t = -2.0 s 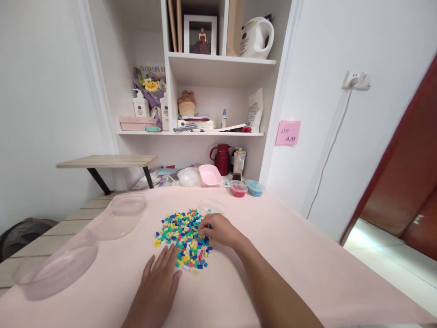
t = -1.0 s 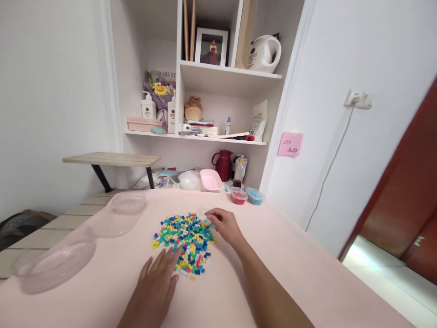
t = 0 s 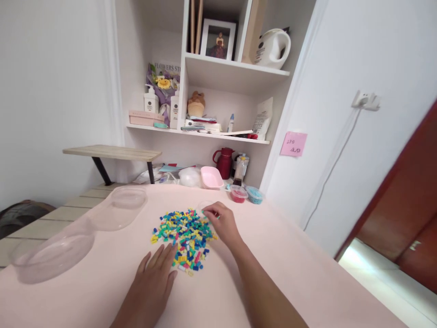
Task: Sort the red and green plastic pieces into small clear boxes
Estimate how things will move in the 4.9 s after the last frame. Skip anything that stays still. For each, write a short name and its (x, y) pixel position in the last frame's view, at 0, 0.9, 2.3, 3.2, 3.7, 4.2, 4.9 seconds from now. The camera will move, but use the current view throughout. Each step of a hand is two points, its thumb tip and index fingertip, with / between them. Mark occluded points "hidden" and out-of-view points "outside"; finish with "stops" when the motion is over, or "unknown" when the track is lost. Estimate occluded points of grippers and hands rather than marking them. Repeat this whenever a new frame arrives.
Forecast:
left hand: (172, 271)/(179, 249) (174, 278)/(191, 262) (178, 277)/(186, 257) (179, 276)/(185, 257) (176, 276)/(188, 256) (178, 277)/(186, 262) (179, 280)/(187, 263)
right hand: (206, 212)/(203, 214) (199, 229)/(197, 232) (197, 255)/(193, 250) (223, 205)/(223, 204) (206, 220)/(204, 224) (192, 256)/(193, 255) (195, 251)/(194, 255)

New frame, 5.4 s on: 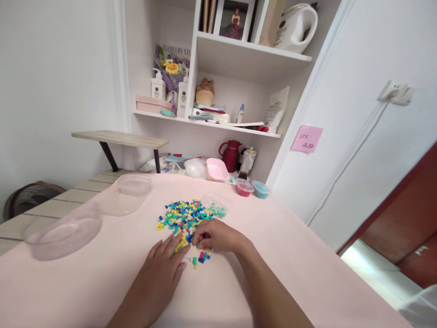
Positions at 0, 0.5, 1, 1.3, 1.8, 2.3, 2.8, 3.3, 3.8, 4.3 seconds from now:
small green plastic piece: (197, 242) (198, 241) (199, 239) (197, 242) (197, 245) (212, 209) (224, 210) hidden hidden hidden
left hand: (184, 263)/(191, 249) (183, 264)/(190, 250) (183, 264)/(191, 249) (182, 263)/(191, 249) (182, 265)/(191, 248) (182, 264)/(190, 247) (180, 263)/(190, 245) (177, 268)/(194, 262) (178, 271)/(195, 259) (210, 327)/(218, 282)
right hand: (201, 247)/(194, 247) (204, 245)/(195, 245) (206, 238)/(194, 241) (203, 240)/(196, 241) (200, 245)/(195, 244) (214, 209)/(210, 209) (224, 198)/(220, 199) (203, 220)/(200, 224) (201, 230)/(200, 232) (203, 222)/(202, 226)

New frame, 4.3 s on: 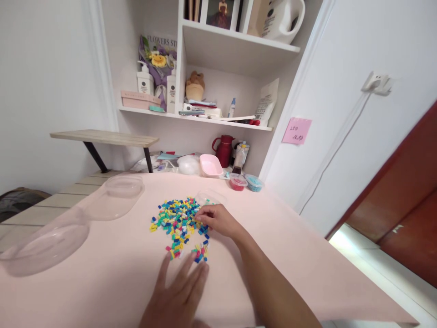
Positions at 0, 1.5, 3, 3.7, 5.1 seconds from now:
small green plastic piece: (194, 251) (192, 243) (195, 227) hidden hidden
left hand: (207, 323)/(214, 278) (177, 260)/(180, 239) (179, 262)/(181, 243) (178, 262)/(181, 242) (165, 257)/(174, 244)
right hand: (197, 219)/(196, 224) (196, 250)/(194, 244) (194, 229)/(198, 226) (228, 189)/(224, 191) (190, 244)/(189, 245)

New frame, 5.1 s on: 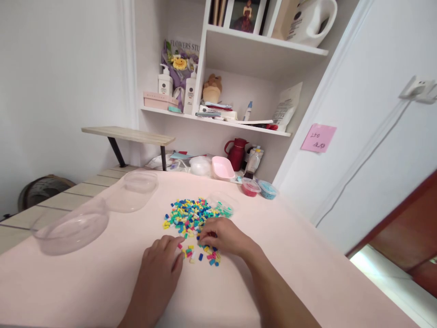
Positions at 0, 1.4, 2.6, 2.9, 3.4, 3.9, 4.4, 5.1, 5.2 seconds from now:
small green plastic piece: hidden hidden (190, 248) (190, 248) (204, 223) hidden hidden hidden hidden
small green plastic piece: hidden (182, 256) (182, 256) (182, 256) (182, 256) (182, 256) (182, 256) (193, 237) (195, 235)
left hand: (177, 253)/(185, 241) (180, 256)/(188, 245) (176, 252)/(184, 240) (176, 253)/(184, 240) (175, 254)/(183, 242) (164, 257)/(176, 258) (161, 254)/(171, 235) (171, 253)/(179, 240) (172, 254)/(181, 241)
right hand: (202, 243)/(201, 244) (214, 211)/(213, 213) (199, 245)/(195, 248) (195, 241)/(191, 238) (206, 222)/(204, 223) (233, 199)/(234, 189) (179, 269)/(176, 253) (193, 239)/(191, 237) (194, 235)/(193, 237)

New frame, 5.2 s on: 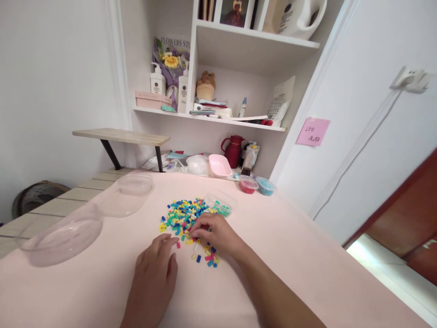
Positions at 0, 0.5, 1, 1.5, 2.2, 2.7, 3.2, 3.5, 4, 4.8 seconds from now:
left hand: (170, 255)/(179, 242) (174, 258)/(183, 247) (177, 258)/(187, 247) (179, 260)/(187, 245) (177, 260)/(187, 247) stops
right hand: (192, 235)/(191, 237) (236, 192)/(233, 192) (208, 215)/(202, 217) (194, 235)/(190, 236) (192, 238)/(183, 240) (201, 229)/(193, 231) (201, 230)/(199, 226) (209, 215)/(208, 213) (232, 196)/(227, 192) (223, 224)/(214, 225)

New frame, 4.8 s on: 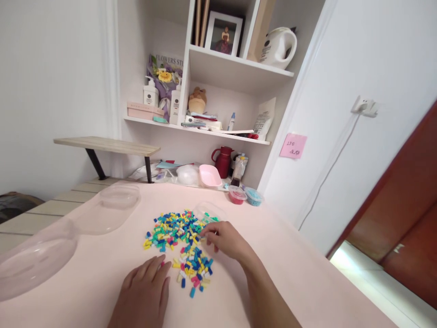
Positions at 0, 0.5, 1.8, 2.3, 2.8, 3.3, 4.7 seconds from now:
small green plastic piece: hidden (209, 237) (224, 207) hidden hidden hidden hidden
small green plastic piece: hidden hidden hidden hidden (190, 246) (197, 247) (211, 214)
right hand: (213, 238)/(203, 239) (219, 241)/(210, 243) (227, 209)/(224, 209) (223, 209)/(220, 207) (199, 245)/(190, 247) (204, 243)/(195, 248) (214, 214)/(212, 215)

